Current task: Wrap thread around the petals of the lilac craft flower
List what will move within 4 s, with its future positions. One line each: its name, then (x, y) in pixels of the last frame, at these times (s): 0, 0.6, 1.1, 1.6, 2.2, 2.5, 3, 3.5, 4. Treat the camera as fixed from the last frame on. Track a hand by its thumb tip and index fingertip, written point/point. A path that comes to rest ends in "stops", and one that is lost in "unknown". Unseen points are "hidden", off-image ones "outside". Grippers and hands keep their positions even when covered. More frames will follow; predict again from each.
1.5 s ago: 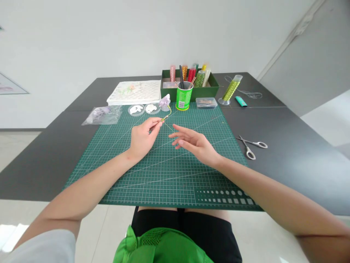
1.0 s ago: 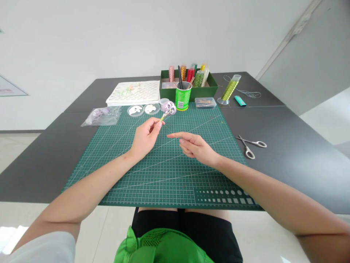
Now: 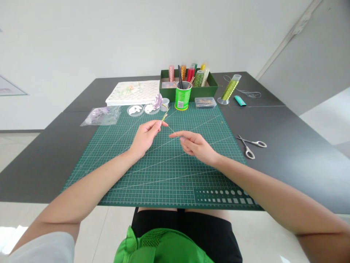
lilac craft flower on a stem: (159, 103) (172, 114) (177, 117) (178, 119) (175, 114) (172, 113) (171, 111) (174, 115) (166, 107)
left hand: (161, 121)/(167, 127) (163, 123)/(166, 127) (166, 124)/(166, 128) (164, 124)/(167, 130) (166, 125)/(166, 130) (165, 125)/(166, 130) (164, 127)/(166, 130) (165, 127)/(166, 130) (166, 126)/(167, 136)

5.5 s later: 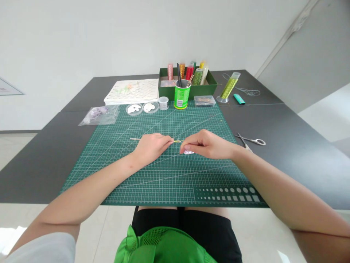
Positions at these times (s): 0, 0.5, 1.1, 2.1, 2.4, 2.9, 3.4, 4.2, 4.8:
lilac craft flower on a stem: (188, 151) (199, 162) (194, 139) (206, 151) (210, 169) (210, 185) (210, 189) (208, 163) (207, 150)
thin green thread: (177, 143) (181, 143) hidden (184, 156) (186, 159) (186, 161) (185, 163) (187, 152) (187, 153)
left hand: (173, 142)/(171, 142) (180, 151)/(179, 151) (176, 140)/(180, 134) (188, 165)/(184, 168) (190, 170)/(186, 173) (191, 171)/(188, 176) (192, 172)/(190, 179) (189, 165)/(187, 167) (187, 166)/(187, 166)
right hand: (184, 149)/(181, 156) (187, 129)/(179, 135) (183, 136)/(185, 141) (190, 141)/(182, 147) (189, 143)/(181, 149) (189, 146)/(181, 152) (187, 150)/(181, 158) (191, 137)/(184, 141) (190, 139)/(183, 145)

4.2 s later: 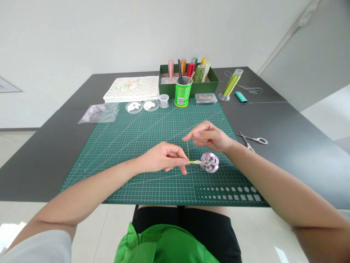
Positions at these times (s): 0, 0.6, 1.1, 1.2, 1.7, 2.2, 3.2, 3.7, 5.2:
lilac craft flower on a stem: (209, 162) (208, 149) (206, 152) (206, 151) (206, 142) (212, 169) (209, 171) (209, 167) (205, 154)
thin green thread: (188, 150) (188, 151) (188, 151) (188, 150) (188, 147) (187, 149) (188, 145) (187, 146) (184, 142)
left hand: (189, 164)/(187, 166) (188, 165)/(188, 165) (187, 164)/(187, 166) (186, 163)/(187, 165) (187, 159)/(186, 160) (183, 160)/(188, 159) (184, 155)/(187, 151) (183, 154)/(187, 151) (184, 150)/(181, 150)
right hand: (192, 135)/(184, 140) (191, 137)/(183, 143) (193, 136)/(185, 142) (194, 135)/(186, 141) (193, 134)/(187, 139) (191, 135)/(182, 144) (195, 129)/(185, 137) (191, 135)/(184, 143) (182, 137)/(185, 139)

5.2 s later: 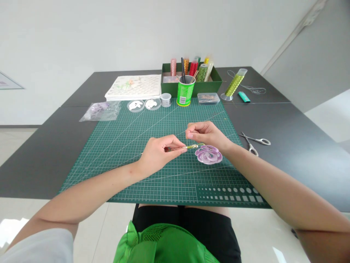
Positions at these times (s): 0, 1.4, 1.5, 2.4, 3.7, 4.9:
lilac craft flower on a stem: (208, 154) (209, 160) (209, 160) (208, 152) (194, 148) (193, 131)
left hand: (186, 150)/(183, 149) (186, 152)/(184, 153) (186, 152)/(184, 153) (183, 144)/(183, 144) (177, 141)/(176, 142) (175, 134)/(179, 130)
right hand: (185, 137)/(188, 139) (189, 137)/(192, 139) (189, 139)/(192, 142) (183, 140)/(185, 142) (187, 142)/(190, 148) (185, 139)/(182, 142)

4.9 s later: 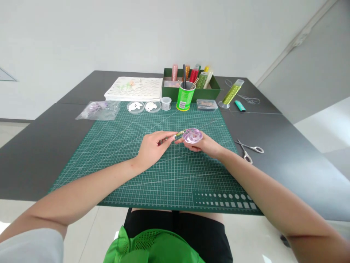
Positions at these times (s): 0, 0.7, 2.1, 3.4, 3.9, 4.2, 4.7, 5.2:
lilac craft flower on a stem: (192, 136) (190, 127) (193, 126) (182, 121) (185, 135) (192, 147) (203, 149) (210, 156)
thin green thread: hidden hidden hidden (175, 137) (180, 143) (183, 146) (187, 149) (188, 150)
left hand: (175, 138)/(179, 134) (177, 138)/(180, 135) (181, 138)/(180, 143) (175, 133)/(175, 136) (177, 145)/(177, 150) (180, 156)/(182, 161) (185, 162)/(186, 163) (185, 160)/(187, 161)
right hand: (184, 144)/(180, 146) (177, 141)/(181, 143) (180, 136)/(182, 141) (180, 145)/(176, 147) (183, 144)/(179, 147) (185, 138)/(181, 139) (188, 139)/(184, 140) (188, 144)/(185, 144)

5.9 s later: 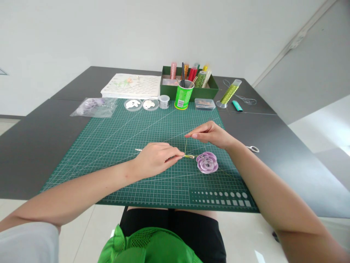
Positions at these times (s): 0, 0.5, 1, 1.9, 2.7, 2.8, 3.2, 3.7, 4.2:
lilac craft flower on a stem: (207, 162) (205, 169) (193, 131) (184, 136) (201, 179) (201, 176) (203, 174) (179, 111) (172, 108)
thin green thread: (186, 145) (185, 147) (184, 145) (180, 142) (188, 143) (188, 140) (188, 139) (173, 129) (168, 135)
left hand: (181, 158)/(183, 157) (181, 156)/(183, 155) (174, 137)/(176, 133) (166, 135)/(169, 135) (180, 163)/(184, 164) (180, 160)/(183, 162) (181, 157)/(184, 158) (166, 125)/(166, 123) (161, 121)/(161, 119)

